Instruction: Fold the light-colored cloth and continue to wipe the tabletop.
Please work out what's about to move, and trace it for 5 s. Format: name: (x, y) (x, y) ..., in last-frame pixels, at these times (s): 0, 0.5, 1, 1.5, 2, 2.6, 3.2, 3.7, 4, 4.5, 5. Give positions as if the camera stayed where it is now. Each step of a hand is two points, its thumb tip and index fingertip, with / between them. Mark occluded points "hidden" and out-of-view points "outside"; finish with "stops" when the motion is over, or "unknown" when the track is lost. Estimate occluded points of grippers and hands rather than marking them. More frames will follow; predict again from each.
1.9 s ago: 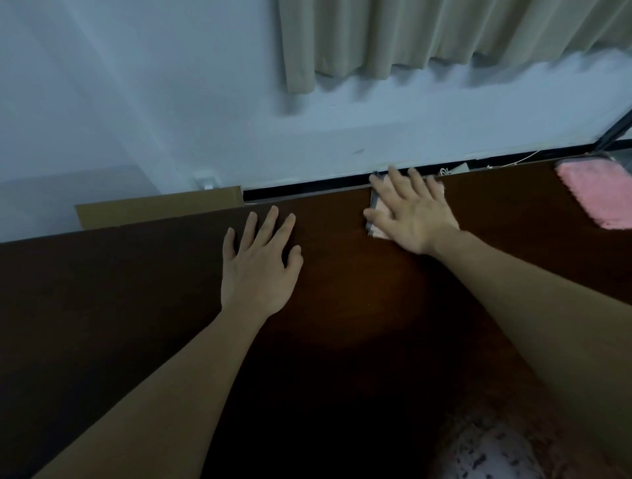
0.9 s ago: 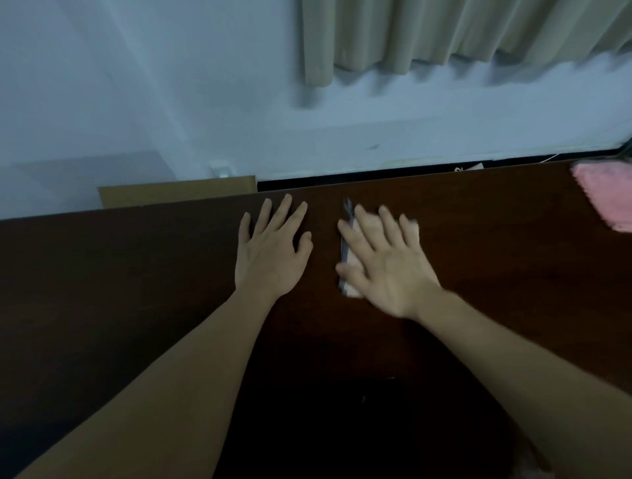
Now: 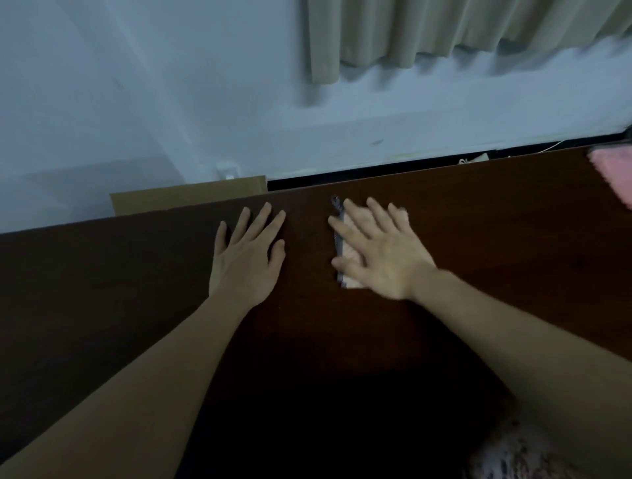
folded pale pink cloth with dark trim: (375, 247) (351, 261) (345, 205) (339, 222) (315, 272) (285, 288) (271, 280) (280, 215) (282, 299) (254, 259) (248, 217)
left hand: (280, 237)/(279, 206) (280, 237)/(279, 206) (280, 237)/(280, 206) (280, 237)/(280, 207) (219, 240)/(219, 210) (214, 244)/(216, 213) (215, 245)/(216, 214) (216, 245)/(217, 214) (206, 243)/(191, 212) (197, 249)/(190, 217) (160, 270)/(161, 234)
right hand: (335, 254)/(333, 212) (308, 269)/(313, 223) (305, 210)/(315, 175) (301, 226)/(308, 188) (274, 283)/(277, 237) (240, 304)/(247, 256) (240, 281)/(240, 241) (250, 212)/(250, 183) (245, 310)/(241, 278) (219, 259)/(220, 224) (215, 213)/(218, 185)

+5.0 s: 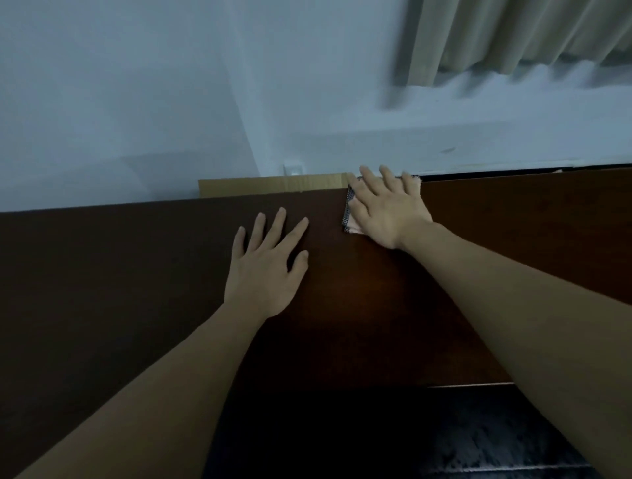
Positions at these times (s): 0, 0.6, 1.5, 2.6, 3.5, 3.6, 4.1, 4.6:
folded pale pink cloth with dark trim: (382, 205) (378, 212) (354, 233) (328, 285) (295, 217) (297, 213) (263, 246) (293, 325)
left hand: (303, 249)/(303, 213) (304, 248)/(303, 213) (303, 249)/(294, 209) (361, 290)/(368, 248) (327, 217)/(325, 184) (330, 213)/(326, 180) (290, 246)/(294, 209) (321, 335)/(328, 284)
right hand: (353, 198)/(352, 172) (349, 206)/(345, 178) (322, 229)/(322, 195) (402, 223)/(397, 195) (371, 237)/(371, 209) stops

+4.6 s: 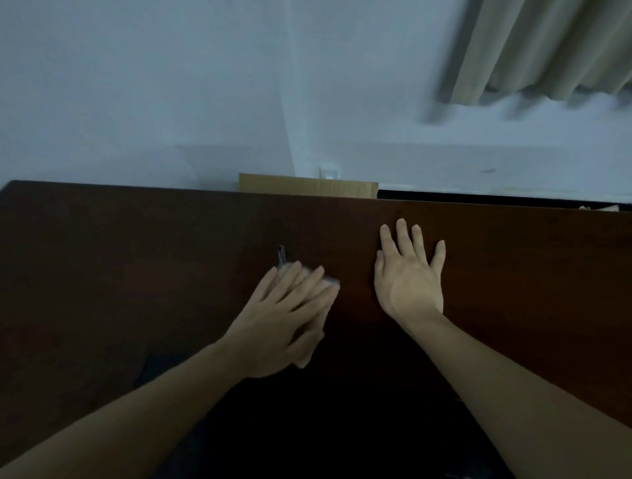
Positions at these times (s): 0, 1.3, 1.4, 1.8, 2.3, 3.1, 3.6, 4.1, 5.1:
folded pale pink cloth with dark trim: (297, 314) (248, 219) (239, 254) (226, 221) (216, 309) (215, 300) (226, 278) (180, 228) (190, 218)
left hand: (320, 328)/(334, 284) (273, 221)/(278, 191) (264, 260)/(275, 223) (247, 222)/(257, 192) (240, 322)/(254, 278) (241, 302)/(248, 261) (253, 278)/(258, 239) (204, 228)/(209, 197) (210, 217)/(214, 190)
right hand: (382, 251)/(388, 222) (320, 251)/(336, 225) (321, 252)/(337, 225) (316, 249)/(337, 226) (321, 253)/(338, 228) (322, 254)/(336, 226) (316, 254)/(331, 225) (245, 259)/(270, 227) (247, 260)/(269, 227)

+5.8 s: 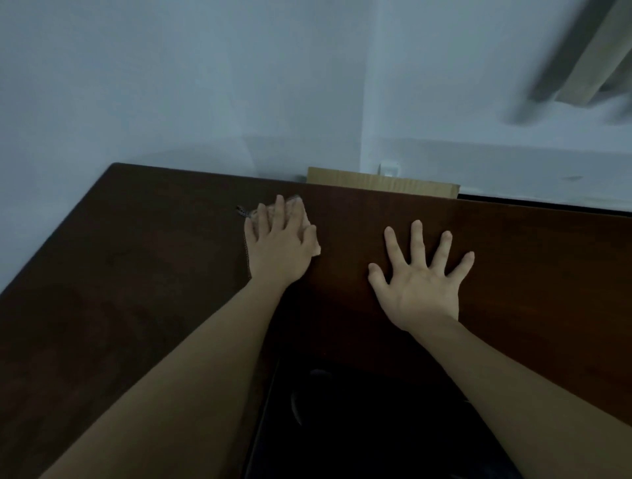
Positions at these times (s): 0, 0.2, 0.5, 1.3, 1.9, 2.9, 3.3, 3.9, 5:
folded pale pink cloth with dark trim: (281, 231) (287, 282) (251, 284) (250, 234) (235, 259) (223, 239) (228, 279) (220, 233) (199, 219)
left hand: (310, 226)/(299, 199) (314, 281)/(311, 243) (276, 283)/(279, 244) (274, 236)/(283, 205) (253, 268)/(272, 237) (245, 239)/(254, 207) (252, 280)/(260, 244) (243, 232)/(248, 203) (219, 220)/(228, 190)
right hand: (371, 261)/(393, 225) (372, 261)/(392, 225) (372, 260)/(394, 224) (314, 252)/(330, 218) (309, 248)/(330, 216) (313, 247)/(330, 217) (312, 250)/(329, 218) (313, 251)/(330, 219) (233, 253)/(250, 220)

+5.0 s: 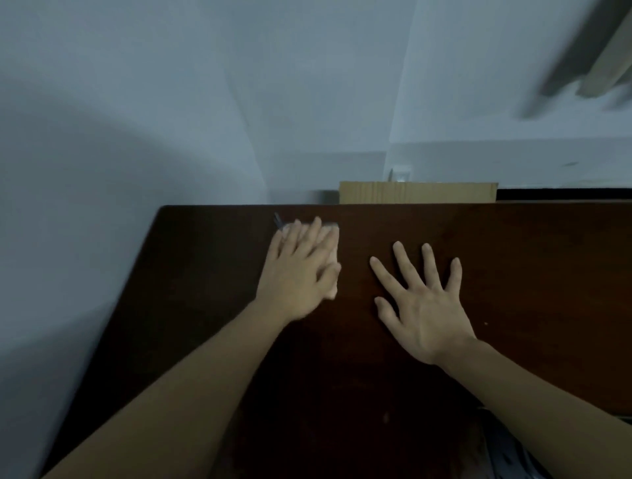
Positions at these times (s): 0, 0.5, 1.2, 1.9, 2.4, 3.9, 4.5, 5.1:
folded pale pink cloth with dark trim: (306, 261) (287, 236) (284, 325) (278, 324) (282, 324) (257, 321) (233, 334) (218, 311)
left hand: (335, 260)/(333, 223) (314, 233)/(311, 204) (313, 321)/(306, 279) (310, 319)/(309, 277) (312, 326)/(313, 281) (285, 319)/(283, 277) (264, 329)/(252, 283) (244, 307)/(239, 268)
right hand: (377, 297)/(375, 254) (377, 298)/(376, 255) (376, 295)/(374, 256) (375, 295)/(374, 254) (370, 293)/(373, 255) (336, 275)/(339, 241) stops

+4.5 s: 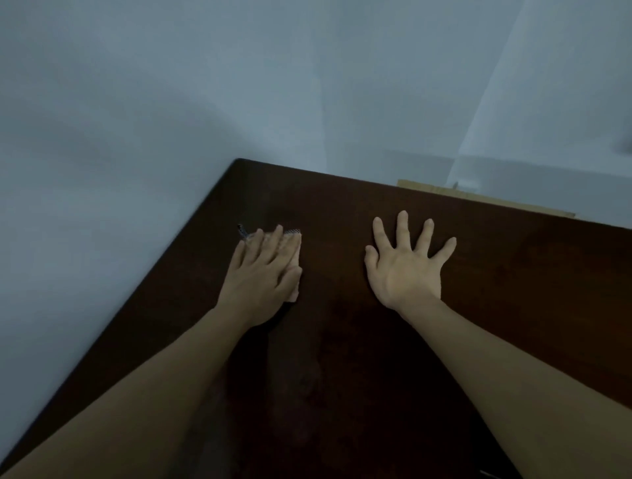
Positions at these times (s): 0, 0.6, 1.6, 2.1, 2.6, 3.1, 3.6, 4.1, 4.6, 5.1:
folded pale pink cloth with dark trim: (269, 267) (261, 247) (254, 235) (301, 187) (304, 196) (263, 227) (248, 179) (203, 242) (201, 272) (196, 262)
left hand: (295, 268)/(294, 232) (283, 249)/(287, 219) (275, 238)/(288, 209) (322, 187)/(331, 165) (325, 199)/(337, 174) (280, 235)/(295, 209) (264, 183)/(274, 163) (222, 246)/(237, 219) (218, 278)/(234, 250) (216, 268)/(232, 236)
right hand: (370, 243)/(380, 215) (370, 243)/(380, 215) (338, 239)/(357, 212) (338, 239)/(357, 210) (336, 238)/(356, 208) (337, 237)/(357, 208) (339, 240)/(357, 212) (338, 240)/(358, 212) (340, 242)/(358, 215) (347, 270)/(362, 242)

